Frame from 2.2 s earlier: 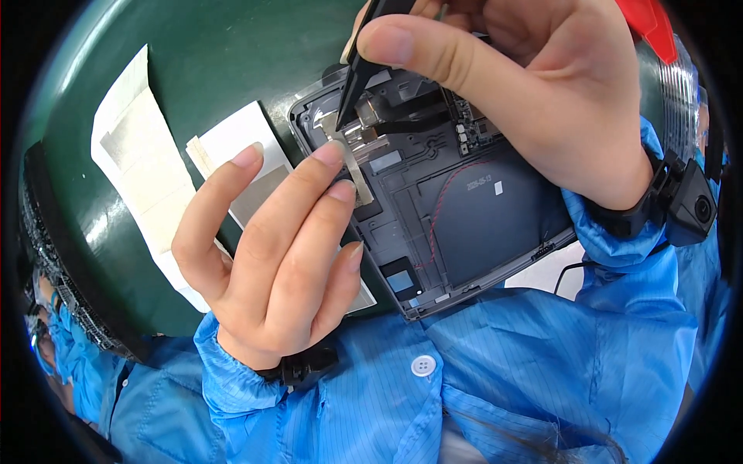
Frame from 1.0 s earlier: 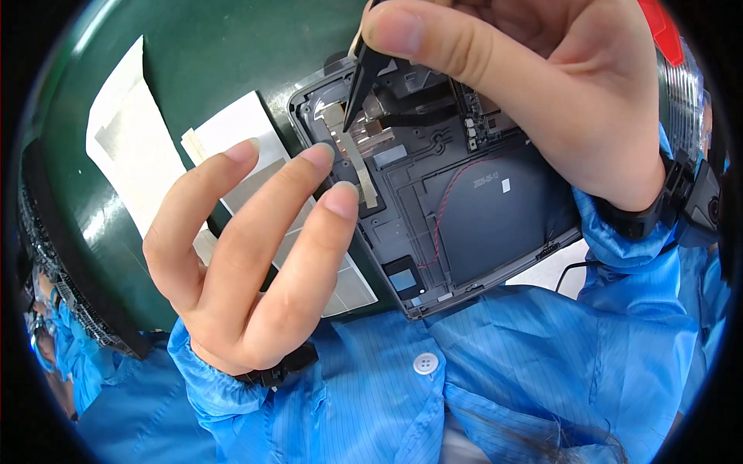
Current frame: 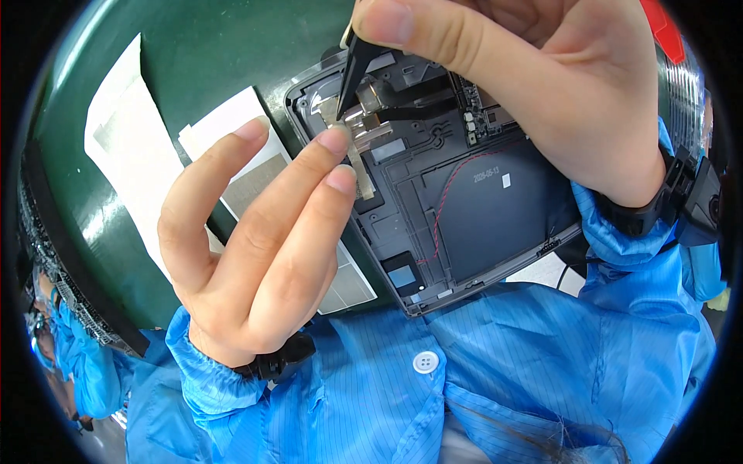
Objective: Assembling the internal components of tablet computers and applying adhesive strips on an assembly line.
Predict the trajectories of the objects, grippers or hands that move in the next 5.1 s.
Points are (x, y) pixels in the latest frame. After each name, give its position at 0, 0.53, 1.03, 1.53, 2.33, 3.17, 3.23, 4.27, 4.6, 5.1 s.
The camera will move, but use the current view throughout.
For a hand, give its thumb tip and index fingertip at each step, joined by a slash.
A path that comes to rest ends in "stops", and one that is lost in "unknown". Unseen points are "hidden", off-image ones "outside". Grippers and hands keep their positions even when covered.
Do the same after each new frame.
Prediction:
black tweezers: (362, 52) (361, 54) (359, 51) (353, 25) (550, 191) (443, 281) (447, 282) (511, 142) (493, 135) (491, 135)
left hand: (302, 208)/(338, 162) (306, 207)/(342, 161) (311, 208)/(347, 158) (270, 194)/(329, 144) (270, 156)/(318, 109) (238, 156)/(309, 114) (238, 156)/(308, 114) (246, 152)/(304, 113) (239, 144)/(306, 105) (220, 150)/(305, 104)
right hand: (582, 73)/(570, 10) (577, 69)/(564, 5) (560, 61)/outside (530, 49)/outside (530, 223)/(535, 166) (393, 195)/(386, 169) (390, 198)/(385, 172) (479, 161)/(448, 89) (460, 162)/(436, 103) (455, 157)/(430, 108)

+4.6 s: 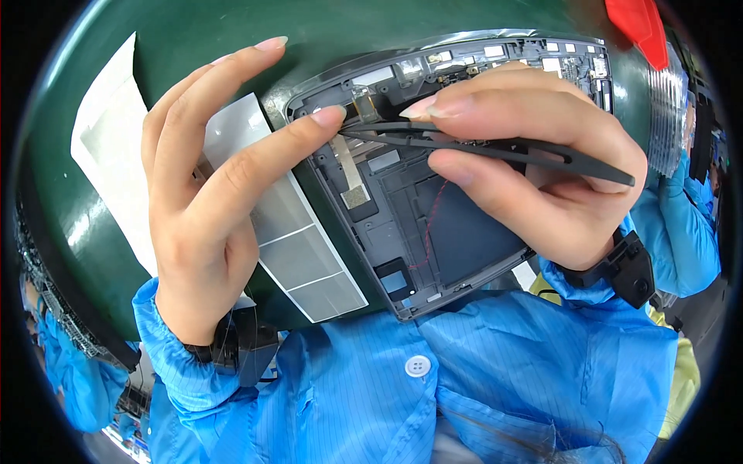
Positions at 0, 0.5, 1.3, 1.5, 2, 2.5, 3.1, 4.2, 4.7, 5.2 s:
black tweezers: (493, 147) (490, 147) (488, 162) (490, 148) (486, 145) (490, 153) (495, 163) (491, 139) (611, 55) (200, 7)
silver adhesive strip: (346, 160) (352, 161) (343, 149) (338, 153) (326, 140) (318, 146) (336, 145) (353, 154) hidden hidden
left hand: (231, 152)/(302, 113) (211, 158)/(301, 111) (213, 185)/(281, 109) (280, 234)/(280, 185) (297, 201)/(319, 171) (298, 205)/(323, 172) (296, 216)/(326, 186) (392, 283)/(363, 201) (418, 270)/(413, 187) (152, 206)/(121, 183)
right hand: (459, 172)/(443, 115) (453, 167)/(435, 120) (443, 165)/(422, 132) (444, 153)/(424, 119) (426, 154)/(417, 112) unknown

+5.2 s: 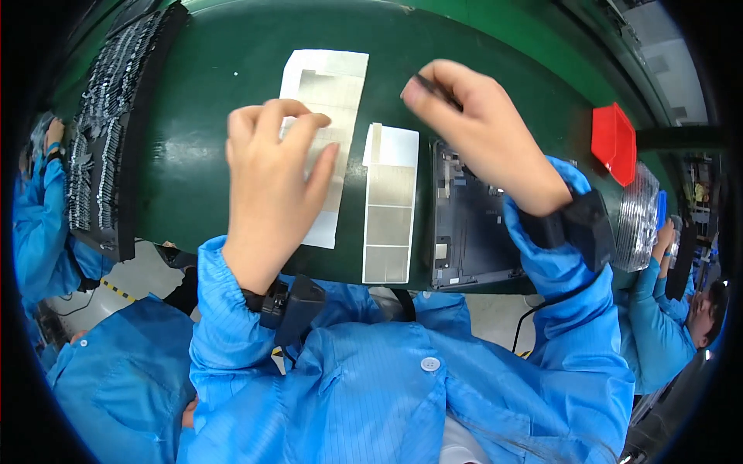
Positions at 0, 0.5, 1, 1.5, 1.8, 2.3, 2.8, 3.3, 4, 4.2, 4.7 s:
black tweezers: (435, 92) (373, 38) (373, 55) (375, 50) (373, 53) (379, 51) (516, 81) (551, 116) (513, 98) (510, 105) (524, 123)
silver adhesive strip: hidden hidden hidden hidden hidden (322, 86) (434, 115) (473, 142) (423, 130) (420, 141) (441, 158)
silver adhesive strip: hidden hidden hidden hidden hidden hidden (303, 111) (311, 110) (362, 170) (339, 196) (329, 185)
large white backing sheet of adhesive strips: (323, 145) (324, 152) (319, 144) (319, 148) (324, 146) (321, 142) (335, 127) (353, 107) (341, 105) (339, 112) (337, 119)
left hand: (321, 146)/(319, 118) (305, 87)/(289, 85) (304, 83)/(296, 89) (304, 86)/(297, 88) (314, 92)/(311, 80) (316, 87)/(308, 83) (303, 82)/(289, 69) (350, 105)/(360, 68) (345, 179)/(340, 182) (327, 206)/(314, 210) (329, 191)/(297, 184)
right hand: (408, 93)/(415, 101) (346, 52)/(341, 36) (349, 71)/(345, 52) (352, 68)/(352, 51) (350, 69)/(348, 52) (355, 69)/(354, 52) (521, 87)/(501, 68) (555, 120)/(538, 104) (520, 102)/(496, 86) (516, 111)/(493, 94) (533, 130)/(510, 107)

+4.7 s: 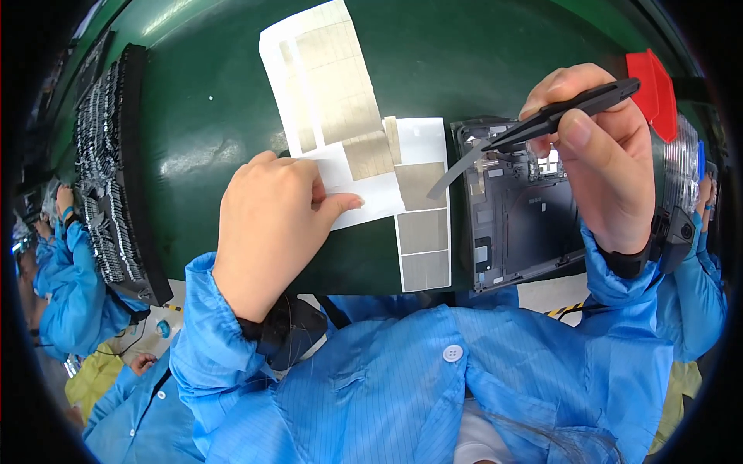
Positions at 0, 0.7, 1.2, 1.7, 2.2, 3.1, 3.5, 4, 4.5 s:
black tweezers: (562, 113) (616, 133) (569, 128) (564, 121) (568, 115) (571, 115) (571, 116) (584, 105) (575, 116)
silver adhesive strip: (457, 169) (546, 156) (488, 160) (487, 153) (497, 149) (499, 144) (497, 145) (491, 146) (483, 150)
silver adhesive strip: (337, 207) (319, 193) stops
large white backing sheet of adhesive strips: (333, 116) (330, 92) stops
left hand: (343, 199)/(306, 200) (268, 157)/(260, 141) (423, 243)/(454, 221) (426, 204)/(453, 199) (434, 209)/(459, 197) (432, 193)/(489, 181) (440, 203)/(491, 180) (419, 196)/(495, 158) (430, 210)/(477, 191)
right hand: (575, 125)/(541, 87) (624, 140)/(601, 114) (564, 139)/(566, 111) (551, 132)/(555, 108) (565, 125)/(563, 102) (558, 131)/(560, 108) (552, 125)/(555, 105) (556, 118)/(566, 99) (551, 131)/(561, 106)

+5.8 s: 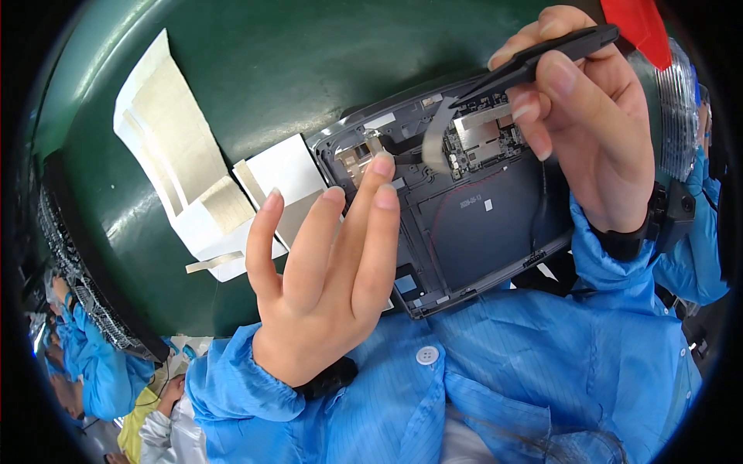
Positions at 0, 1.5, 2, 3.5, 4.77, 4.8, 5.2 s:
black tweezers: (534, 60) (503, 137) (503, 137) (489, 109) (495, 111) (495, 109) (488, 101)
silver adhesive strip: (434, 136) (365, 167) (368, 167) (361, 155) (366, 154) stops
left hand: (339, 229)/(384, 188) (348, 258)/(359, 232) (351, 255)/(359, 234) (345, 249)/(356, 208) (354, 225)/(360, 215) stops
right hand: (544, 71)/(542, 34) (458, 164)/(499, 111) (462, 162)/(494, 115) (452, 146)/(473, 94) (453, 138)/(477, 83) (458, 139)/(486, 88) (457, 122)/(483, 73)

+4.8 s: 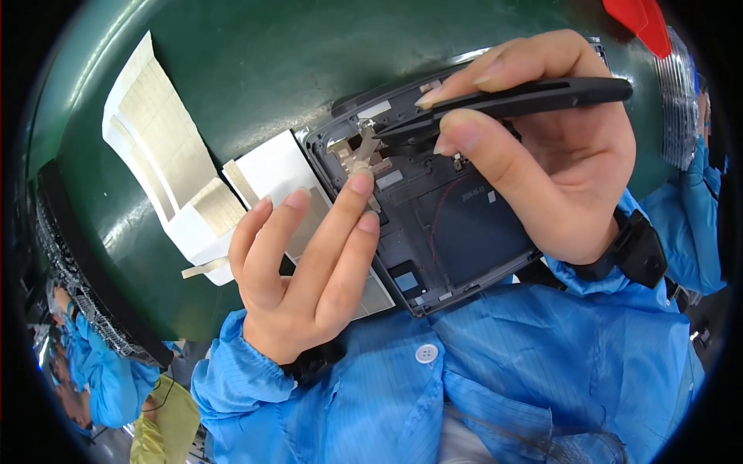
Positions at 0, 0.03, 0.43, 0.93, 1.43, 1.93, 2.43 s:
black tweezers: (509, 102) (508, 100) (500, 91) (495, 82) (509, 50) (481, 24) (652, 168)
silver adhesive strip: (365, 152) (364, 152) (365, 149) (365, 139) (359, 136) hidden hidden
left hand: (354, 229)/(359, 219) (355, 228)/(359, 219) (351, 227)/(359, 216) (354, 219)/(364, 190) (343, 200)/(363, 152) (288, 187)/(340, 97) (250, 208)/(276, 95)
right hand: (461, 133)/(488, 70) (466, 134)/(498, 75) (465, 115)/(493, 59) (446, 113)/(461, 59) (465, 82)/(488, 29) (435, 47)/(455, 10) (653, 165)/(651, 147)

